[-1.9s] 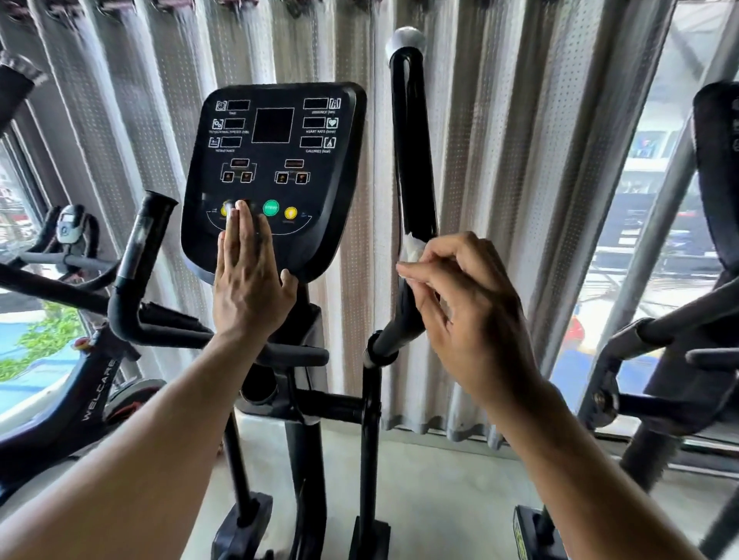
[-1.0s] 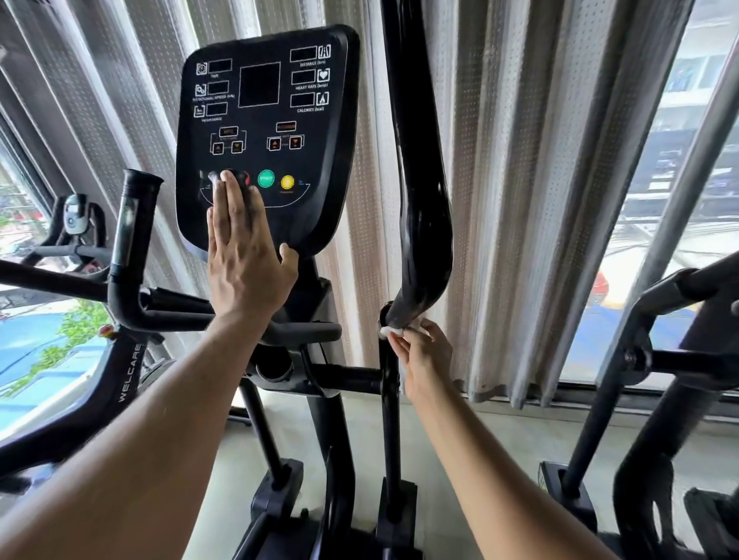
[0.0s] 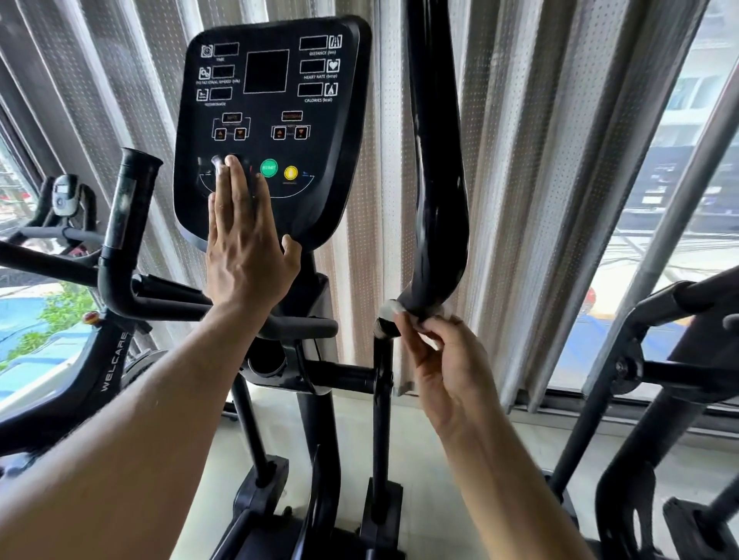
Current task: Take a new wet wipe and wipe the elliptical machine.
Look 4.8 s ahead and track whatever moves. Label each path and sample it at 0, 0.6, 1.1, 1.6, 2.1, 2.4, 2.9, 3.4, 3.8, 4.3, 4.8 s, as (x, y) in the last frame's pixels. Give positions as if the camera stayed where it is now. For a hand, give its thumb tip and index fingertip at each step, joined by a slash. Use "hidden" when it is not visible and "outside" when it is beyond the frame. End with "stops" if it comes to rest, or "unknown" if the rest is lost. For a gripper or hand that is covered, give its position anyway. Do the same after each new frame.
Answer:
white wet wipe: (395, 311) (431, 305) (394, 332) (432, 317) (436, 318) (517, 225) (420, 184) (389, 311) (380, 329) hidden hidden
right hand: (413, 325)/(413, 309) (428, 311)/(437, 304) (406, 333)/(406, 322) (442, 297)/(424, 293) (442, 286)/(424, 291) (531, 228)/(516, 218) (418, 269)/(421, 288) (401, 294)/(400, 314) (447, 407)/(425, 399) (401, 297)/(394, 304) (372, 314)/(371, 313)

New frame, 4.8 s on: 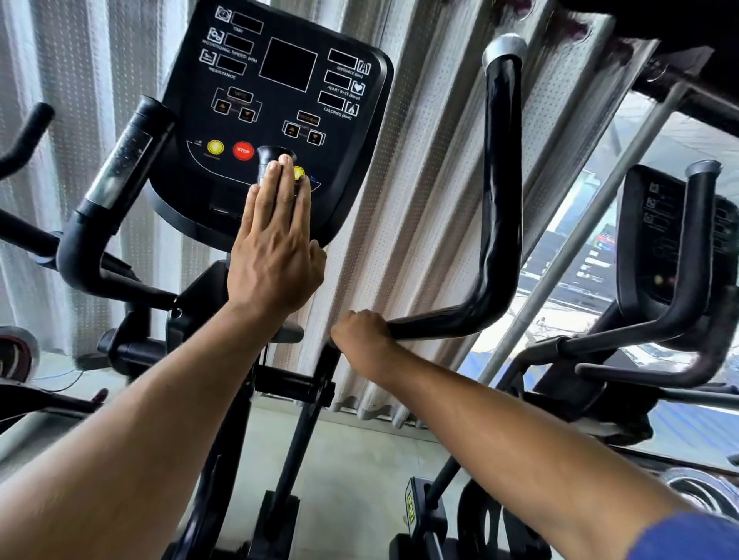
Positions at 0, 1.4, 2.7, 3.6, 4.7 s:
white wet wipe: hidden (373, 310) (454, 255) (508, 147) (480, 58)
left hand: (306, 240)/(293, 173) (300, 245)/(290, 177) (302, 244)/(289, 180) (293, 249)/(293, 188) (301, 250)/(295, 191)
right hand: (359, 329)/(354, 327) (391, 315)/(392, 322) (495, 267)/(457, 253) (509, 152)/(488, 146) (493, 51)/(490, 52)

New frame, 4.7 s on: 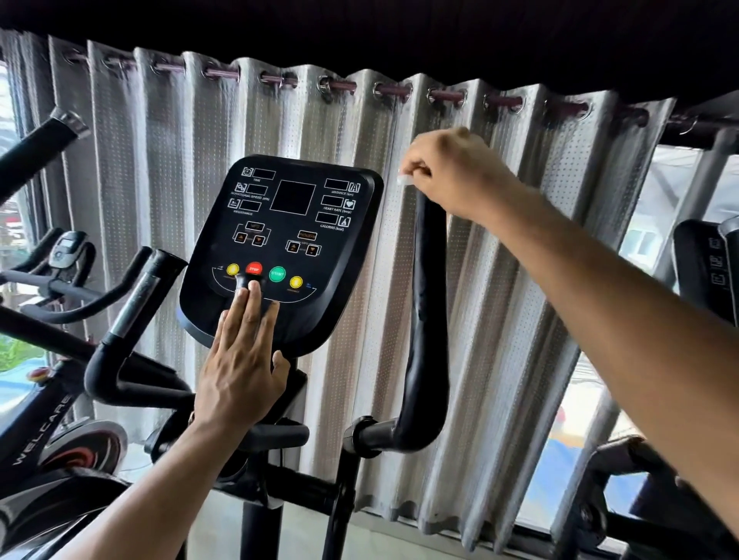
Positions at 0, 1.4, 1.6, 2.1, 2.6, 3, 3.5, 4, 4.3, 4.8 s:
white wet wipe: (405, 179) (258, 307) (242, 372) (216, 365) (224, 330) (231, 303) (239, 295) (276, 282) (260, 290) (234, 303)
left hand: (274, 358)/(268, 305) (171, 322)/(153, 270) (169, 325)/(155, 271) (167, 324)/(157, 272) (160, 322)/(158, 273) (157, 320)/(155, 271) stops
right hand: (413, 172)/(415, 172) (269, 325)/(262, 320) (255, 369)/(248, 358) (233, 347)/(227, 355) (246, 328)/(240, 337) (250, 296)/(247, 300) (235, 277)/(252, 280) (269, 289)/(251, 289) (256, 344)/(228, 344) (263, 293)/(223, 324)

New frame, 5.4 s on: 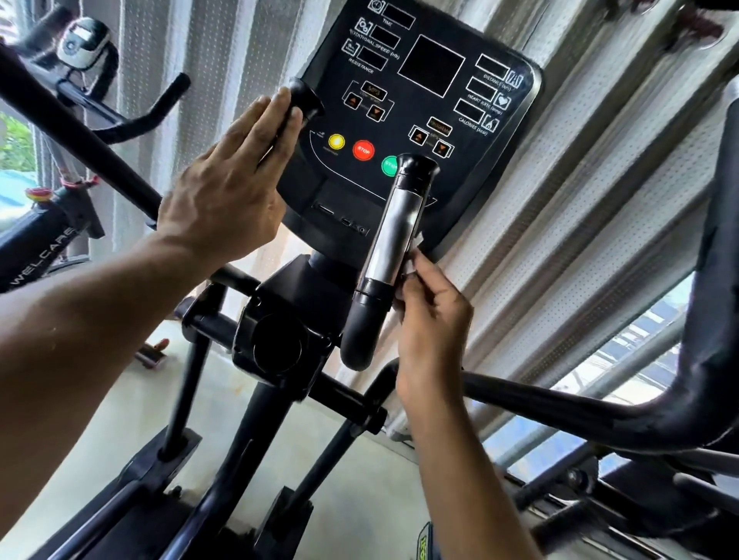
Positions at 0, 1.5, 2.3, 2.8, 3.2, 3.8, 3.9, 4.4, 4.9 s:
white wet wipe: (412, 249) (408, 241) (394, 465) outside outside hidden hidden hidden hidden
left hand: (270, 188)/(285, 111) (271, 196)/(289, 113) (238, 412)/(235, 359) outside outside unknown
right hand: (406, 289)/(407, 257) (419, 260)/(415, 238) (401, 476)/(391, 448) outside outside unknown

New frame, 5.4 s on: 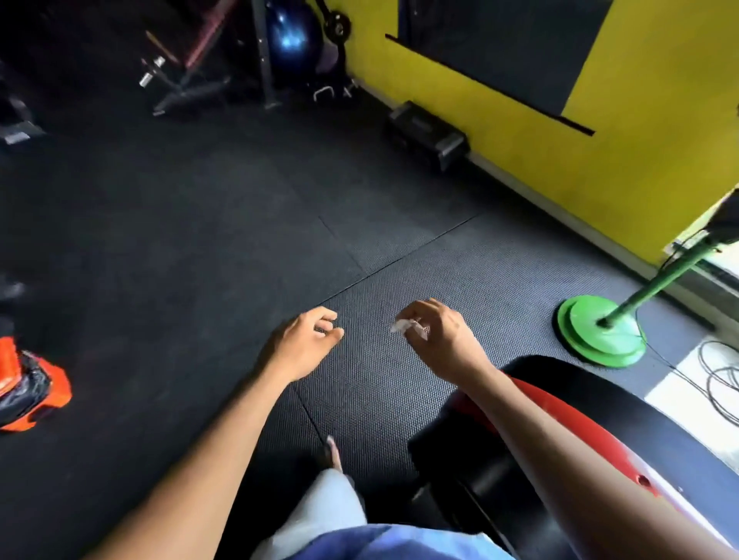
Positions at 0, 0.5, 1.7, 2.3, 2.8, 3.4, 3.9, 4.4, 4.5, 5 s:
white wet wipe: (408, 328) (482, 240) outside hidden hidden hidden hidden hidden hidden hidden
left hand: (342, 323)/(337, 313) (429, 212)/(431, 208) outside unknown
right hand: (404, 322)/(397, 318) (475, 239)/(474, 230) outside unknown

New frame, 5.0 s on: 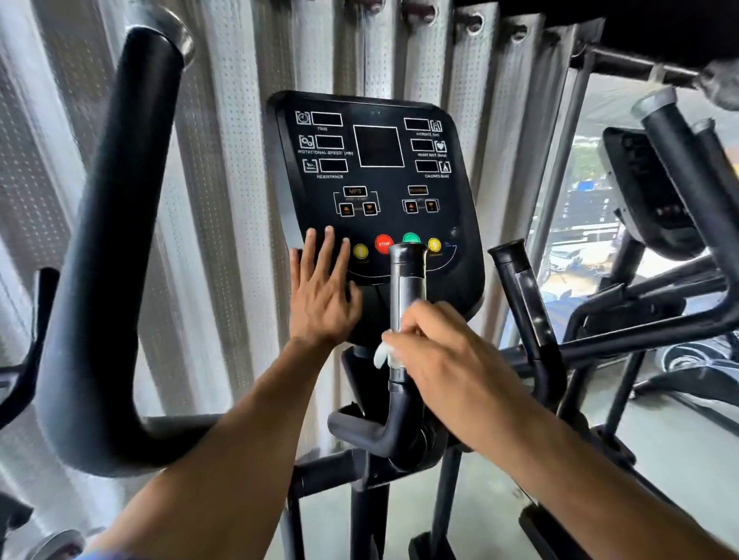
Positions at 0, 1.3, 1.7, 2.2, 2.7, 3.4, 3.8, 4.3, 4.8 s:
white wet wipe: (385, 354) (431, 260) (431, 262) (431, 264) (432, 317) (364, 273) (427, 309) (391, 322) (251, 118)
left hand: (349, 286)/(341, 240) (347, 282)/(341, 242) (347, 281)/(340, 244) (348, 282)/(340, 244) (347, 281)/(341, 243) (349, 281)/(342, 244) (352, 305)/(338, 268) (324, 330)/(328, 272) (154, 319)/(91, 190)
right hand: (412, 342)/(405, 350) (421, 272)/(414, 264) (410, 315)/(388, 312) (419, 281)/(413, 270) (431, 318)/(424, 309) (370, 254)/(374, 249) (431, 322)/(428, 324) (401, 314)/(395, 308) (242, 88)/(240, 79)

